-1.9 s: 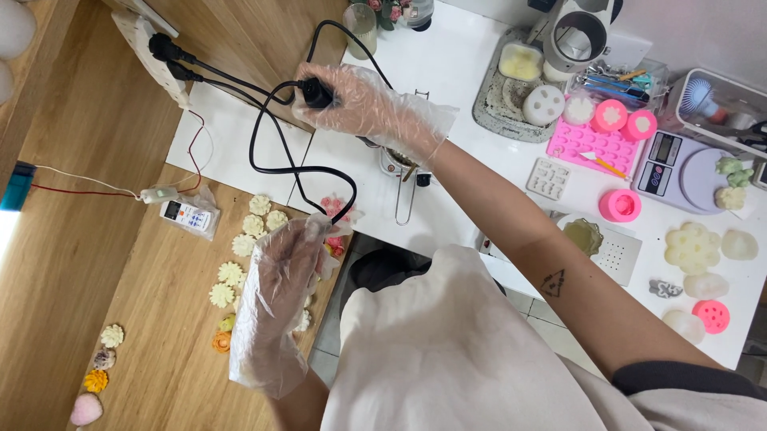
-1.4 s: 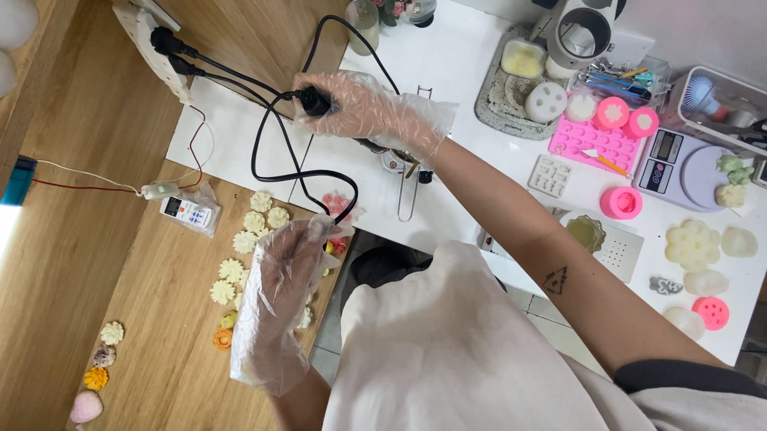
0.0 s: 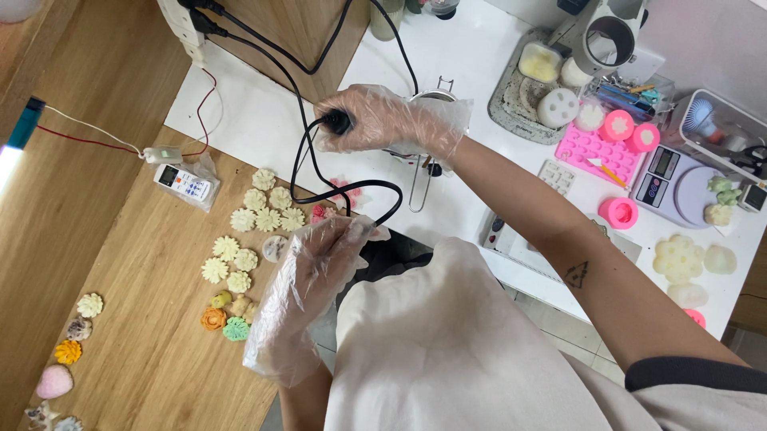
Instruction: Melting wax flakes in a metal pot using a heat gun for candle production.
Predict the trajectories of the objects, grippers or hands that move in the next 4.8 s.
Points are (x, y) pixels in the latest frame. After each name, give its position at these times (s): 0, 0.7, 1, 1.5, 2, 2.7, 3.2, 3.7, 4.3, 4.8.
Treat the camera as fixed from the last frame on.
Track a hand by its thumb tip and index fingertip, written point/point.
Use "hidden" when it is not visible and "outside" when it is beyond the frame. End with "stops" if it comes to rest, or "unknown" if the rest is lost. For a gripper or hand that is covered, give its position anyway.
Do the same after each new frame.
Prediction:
black heat gun with red nozzle: (357, 132) (376, 108) (423, 66) (470, 60) (471, 86) (477, 99) (477, 91) (477, 78) (472, 89) (476, 85)
left hand: (359, 231)/(375, 234) (362, 226)/(376, 230) (332, 199)/(345, 198) (324, 121)/(333, 125) (343, 96)/(349, 101) (375, 47)/(378, 70) (370, 63)/(372, 76) (417, 68)/(406, 81) (414, 83)/(406, 95) (404, 62)/(398, 71)
right hand: (325, 146)/(341, 135) (333, 106)/(345, 100) (400, 27)/(407, 29) (490, 12)/(483, 23) (501, 51)/(495, 63) (516, 66)/(511, 75) (515, 63)/(510, 71) (505, 40)/(501, 51) (495, 47)/(496, 55) (500, 45)/(499, 53)

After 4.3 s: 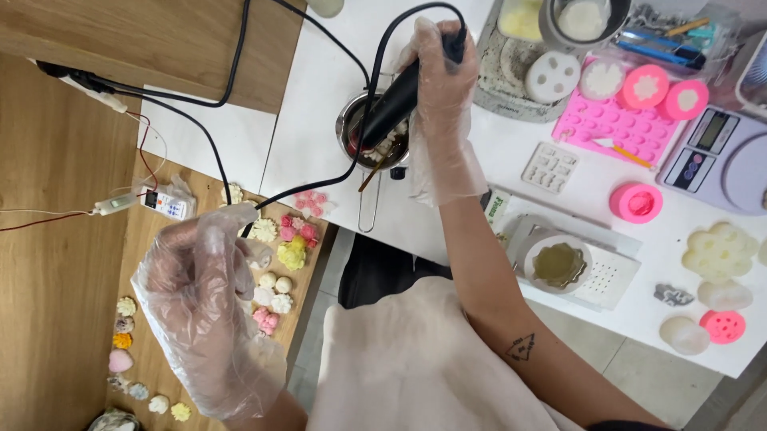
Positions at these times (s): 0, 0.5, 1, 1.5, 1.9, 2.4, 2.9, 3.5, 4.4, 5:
black heat gun with red nozzle: (404, 93) (401, 97) (402, 99) (404, 99) (404, 102) (404, 103) (412, 107) (399, 106) (431, 82) (429, 98)
left hand: (218, 235)/(231, 231) (192, 221)/(205, 212) (174, 211)/(196, 207) (171, 198)/(198, 205) (169, 199)/(194, 203) (169, 205)/(188, 210) (180, 215)/(192, 218) (172, 213)/(188, 214) (146, 232)/(170, 231) (150, 266)/(164, 248)
right hand: (424, 26)/(434, 32) (420, 33)/(429, 37) (422, 35)/(431, 41) (419, 38)/(431, 43) (417, 43)/(428, 46) (414, 44)/(424, 51) (423, 48)/(434, 50) (412, 60)/(427, 60) (475, 42)/(490, 43) (488, 31)/(519, 18)

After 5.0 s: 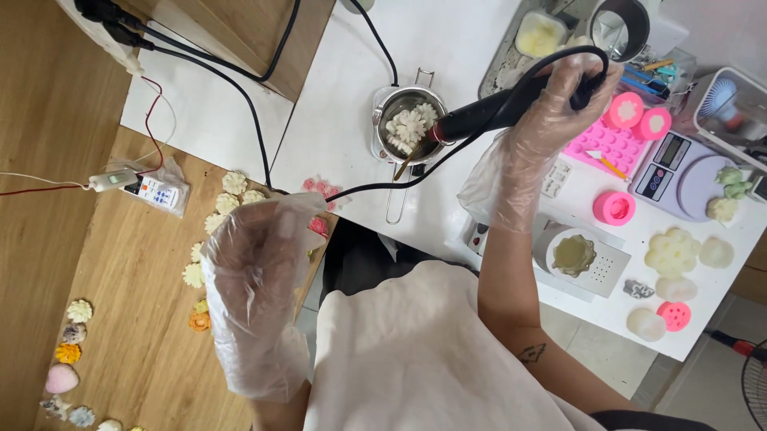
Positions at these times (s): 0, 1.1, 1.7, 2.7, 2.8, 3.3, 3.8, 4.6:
black heat gun with red nozzle: (503, 108) (444, 98) (357, 161) (303, 137) (299, 137) (276, 108) (260, 112) (252, 98)
left hand: (291, 221)/(300, 206) (382, 191)/(306, 115) (335, 164)/(327, 131) (270, 137)/(279, 113) (272, 134)/(278, 116) (255, 99)/(257, 97) (236, 106)/(232, 117) (273, 125)/(238, 85)
right hand: (578, 60)/(595, 55) (548, 73)/(538, 65) (371, 175)/(384, 159) (409, 211)/(421, 183) (410, 208)/(421, 183) (434, 202)/(438, 185) (404, 202)/(397, 169) (413, 189)/(405, 158)

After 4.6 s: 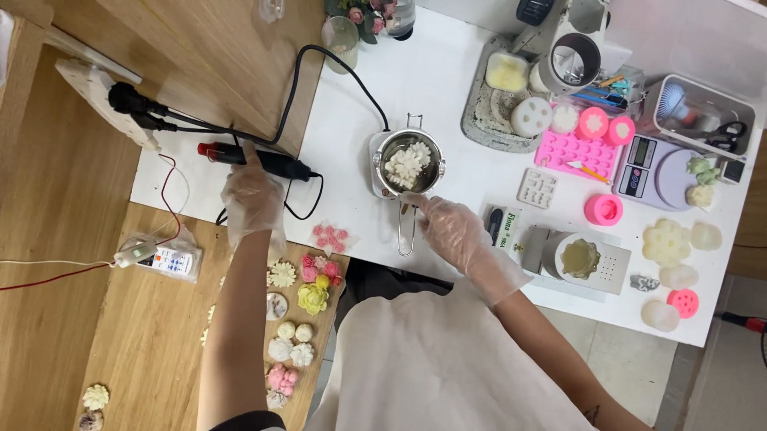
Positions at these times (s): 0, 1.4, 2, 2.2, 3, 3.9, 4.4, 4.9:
black heat gun with red nozzle: (254, 159) (266, 174) stops
small gold spoon: (407, 199) (439, 170) (439, 180) (437, 178) (439, 171) (431, 174) (435, 170) (438, 162)
left hand: (278, 181)/(241, 149) (363, 238)/(354, 249) (406, 234)/(414, 231) (406, 222)/(424, 227) (407, 222)/(420, 232) stops
right hand: (422, 219)/(411, 193) (447, 183)/(444, 173) (445, 198)/(439, 180) (445, 199)/(439, 181) (456, 173)/(448, 174) (448, 194)/(447, 181) (449, 191)/(445, 177) (452, 175)/(445, 170)

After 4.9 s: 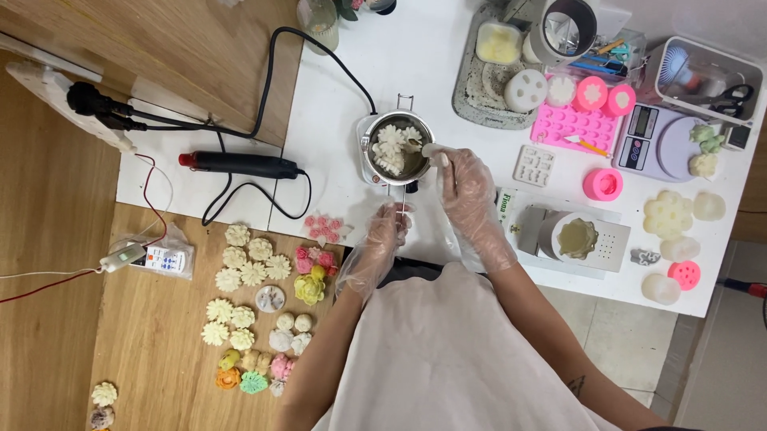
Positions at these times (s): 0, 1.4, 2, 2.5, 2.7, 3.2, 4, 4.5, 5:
small gold spoon: (421, 146) (419, 152) (420, 148) (415, 148) (417, 147) (412, 167) (421, 144) (419, 151) (423, 155)
right hand: (440, 158)/(433, 153) (435, 157)/(427, 156) (451, 137)/(439, 143) (432, 148)/(427, 147) (436, 149)/(430, 149) (424, 180)/(419, 170) (437, 154)/(434, 143) (439, 153)/(434, 145) (431, 165)/(431, 157)

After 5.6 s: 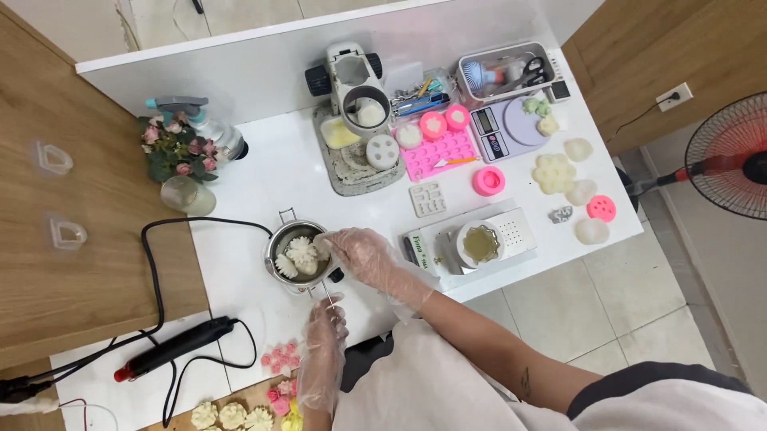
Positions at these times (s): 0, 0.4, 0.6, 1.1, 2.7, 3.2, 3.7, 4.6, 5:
steel melting pot with wire handle: (301, 254) (306, 250) (306, 250) (303, 246) (300, 235) stops
small gold spoon: (324, 245) (329, 233) (330, 237) (338, 236) stops
right hand: (333, 247)/(333, 241) (341, 230)/(332, 230) (344, 233)/(335, 229) (362, 239)/(359, 216) (413, 151)/(408, 146) (415, 151)/(410, 146) (421, 148)/(414, 146) (418, 143)/(423, 142) (419, 151)/(421, 148)

